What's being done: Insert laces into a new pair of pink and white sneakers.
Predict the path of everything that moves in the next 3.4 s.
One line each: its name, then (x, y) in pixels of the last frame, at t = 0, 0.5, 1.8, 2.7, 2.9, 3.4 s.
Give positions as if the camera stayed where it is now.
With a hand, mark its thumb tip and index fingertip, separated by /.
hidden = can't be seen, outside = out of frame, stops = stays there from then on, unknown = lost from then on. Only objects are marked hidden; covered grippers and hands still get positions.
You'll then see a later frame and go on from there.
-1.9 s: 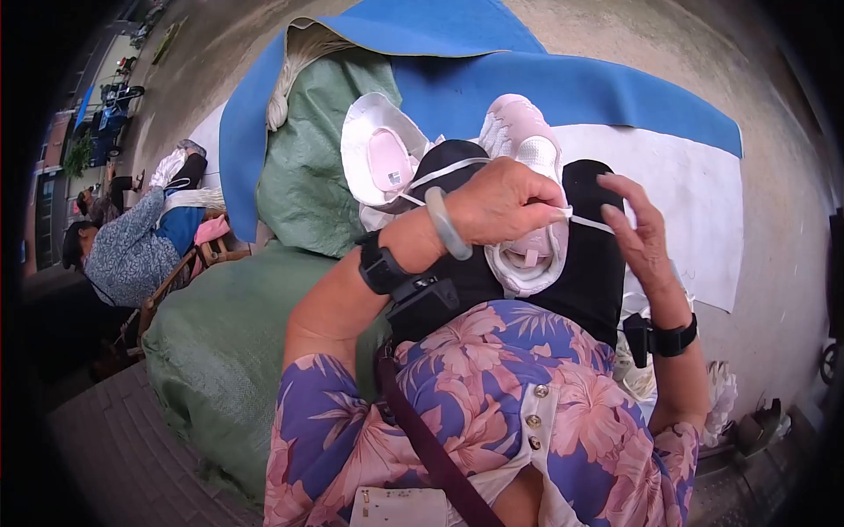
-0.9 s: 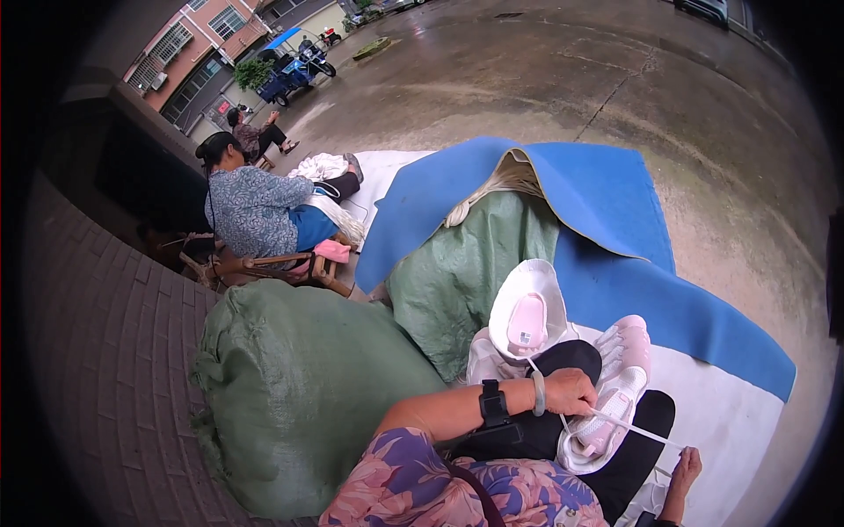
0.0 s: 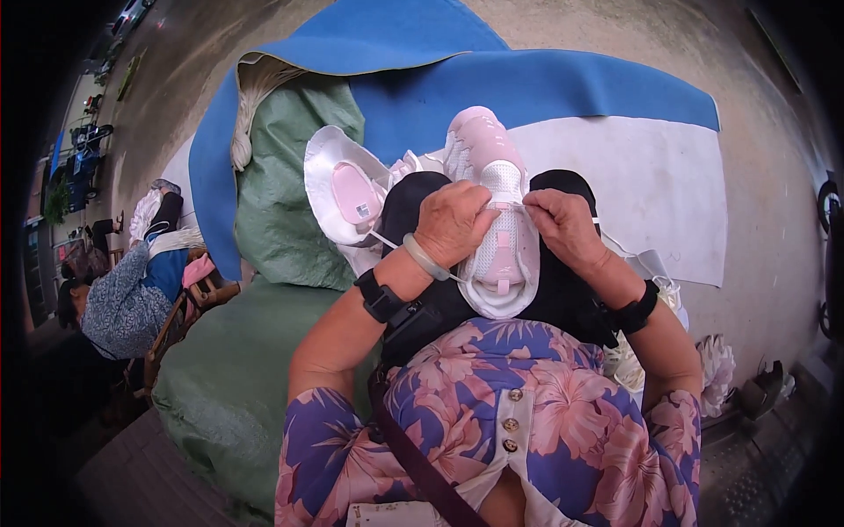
right hand: (532, 211)/(528, 205) (528, 214)/(528, 210) (525, 207)/(526, 206) (517, 207)/(524, 202) (522, 207)/(523, 203) (514, 206)/(514, 207)

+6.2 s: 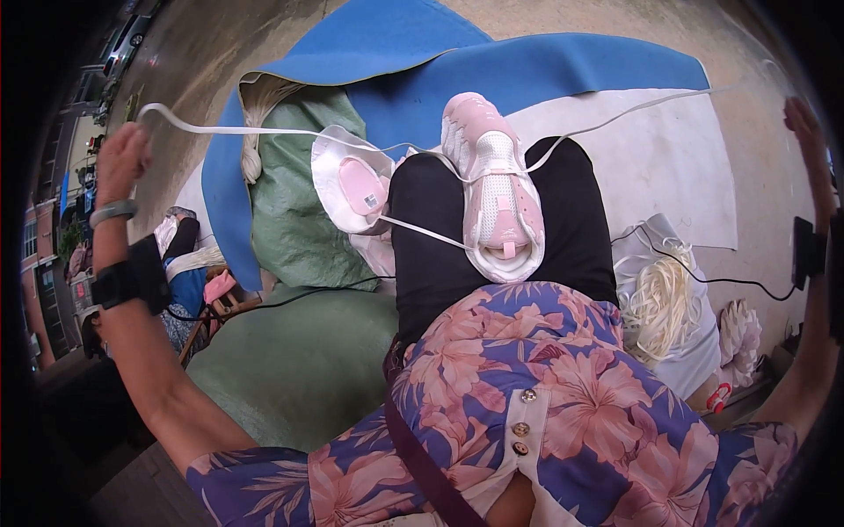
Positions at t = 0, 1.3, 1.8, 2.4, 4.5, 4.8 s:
white shoelace: (496, 173) (485, 176) (475, 180) (484, 171) (506, 176) (487, 179)
left hand: (136, 142)/(138, 149) (461, 186)/(462, 183) (459, 174)/(462, 172) (472, 166)/(471, 160) (478, 188)/(475, 181) (433, 150)/(431, 136)
right hand: (756, 103)/(753, 102) (506, 182)/(512, 176) (501, 209)/(490, 187) (498, 208)/(487, 180) (686, 257)/(691, 262) (580, 203)/(580, 188)

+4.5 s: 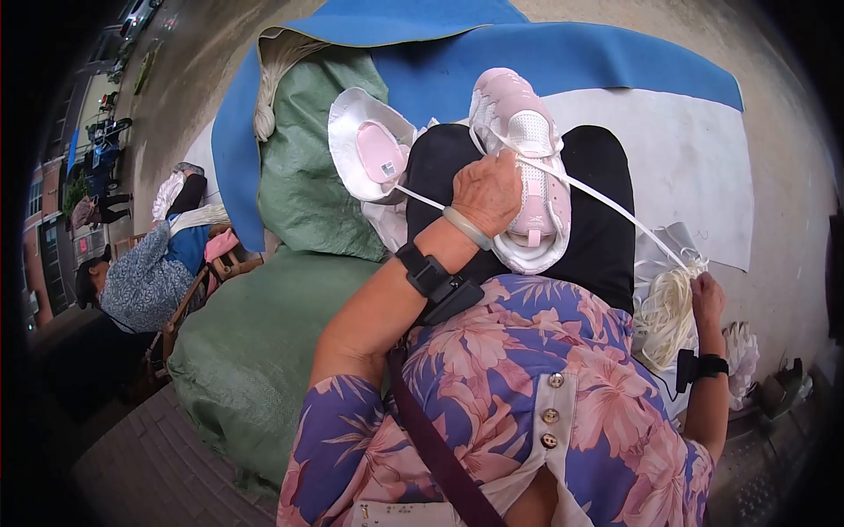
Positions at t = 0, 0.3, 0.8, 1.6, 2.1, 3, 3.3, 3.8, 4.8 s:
white shoelace: (541, 166) (525, 164) (523, 159) (523, 163) (553, 172) (558, 175) (540, 173) (513, 169) (541, 169)
left hand: (515, 171)/(512, 164) (474, 127)/(474, 112) (453, 110)/(457, 105) (498, 155)/(498, 145) (541, 170)/(537, 162) (543, 173)/(539, 160) (506, 180)/(502, 170) (316, 240)/(312, 235) (522, 183)/(526, 162)
right hand: (701, 278)/(705, 284) (614, 204)/(616, 189) (572, 203)/(574, 192) (588, 223)/(610, 184) (557, 191)/(560, 151) (562, 180)/(552, 155) (557, 186)/(557, 148) (555, 180)/(569, 145) (556, 156)/(554, 168)

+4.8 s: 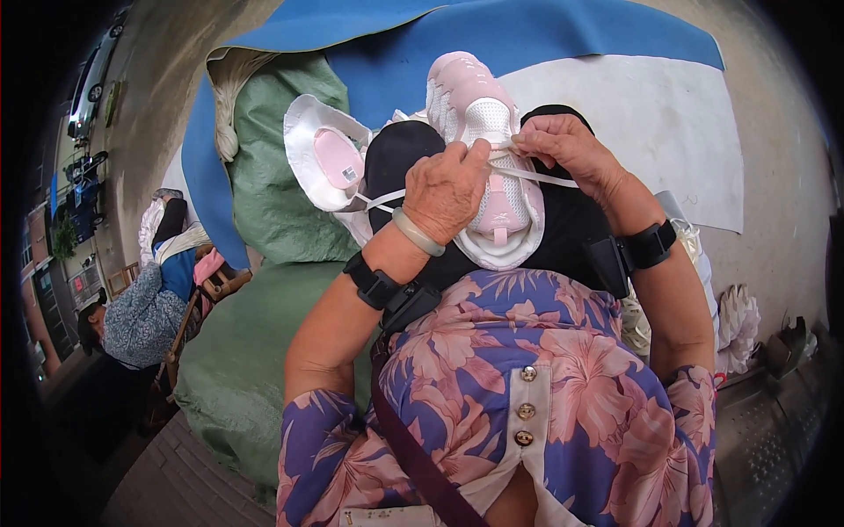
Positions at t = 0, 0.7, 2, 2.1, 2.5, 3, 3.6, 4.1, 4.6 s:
white shoelace: (502, 155) (494, 167) hidden outside (451, 198) (460, 157) (406, 29) outside hidden
left hand: (484, 172)/(485, 149) (394, 242)/(385, 247) unknown

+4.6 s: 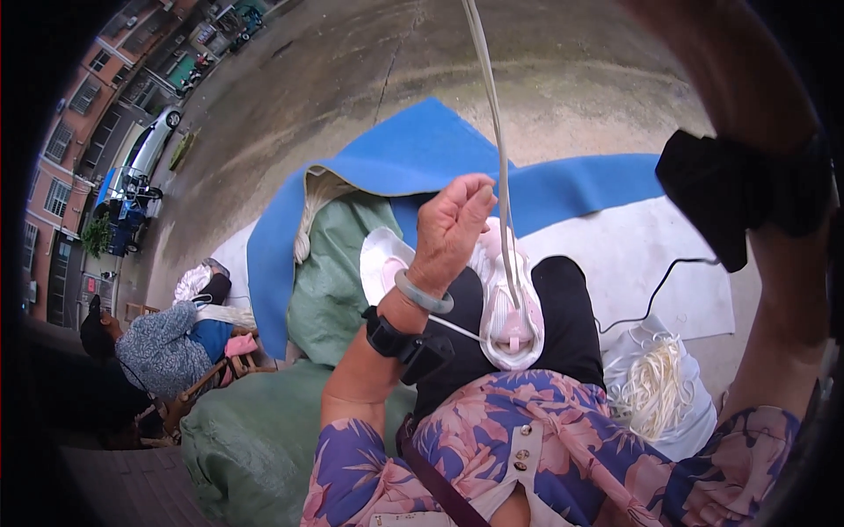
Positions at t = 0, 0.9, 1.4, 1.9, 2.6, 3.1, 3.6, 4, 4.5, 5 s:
white shoelace: (501, 152) (498, 214) (522, 219) (507, 280) (504, 285) (502, 285) (501, 287) (501, 295) (520, 298) (508, 298)
left hand: (489, 193)/(493, 183) (474, 116)/(480, 98) (487, 111)/(542, 93) (305, 278)/(315, 287) (489, 290)/(490, 271) (478, 286)/(480, 278) (470, 291)/(473, 284) (486, 304)/(479, 301) (501, 330)/(498, 326) (477, 308)/(485, 297)

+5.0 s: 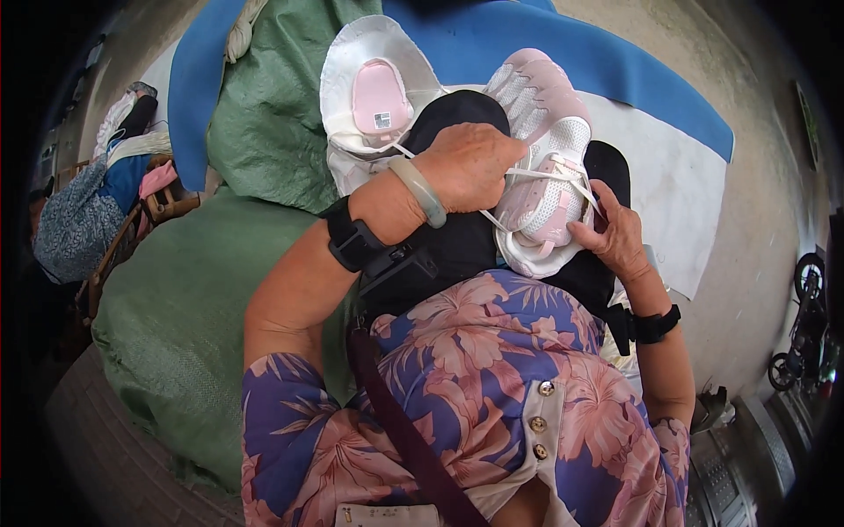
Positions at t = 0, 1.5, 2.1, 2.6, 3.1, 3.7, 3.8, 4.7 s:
white shoelace: (547, 174) (546, 166) (527, 170) (536, 157) (550, 163) stops
left hand: (496, 169)/(512, 157) (443, 158)/(452, 157) (194, 179)/(193, 180) (365, 178)/(351, 198) (528, 138)/(518, 154) (505, 167)/(506, 170) (503, 168)/(503, 171) (527, 160)/(514, 162)
right hand: (572, 227)/(591, 185) (603, 215)/(603, 207) (734, 266)/(728, 257) (625, 232)/(618, 241) (587, 172)/(579, 173) (580, 178)/(578, 186) (578, 179)/(577, 187) (575, 192)/(581, 191)

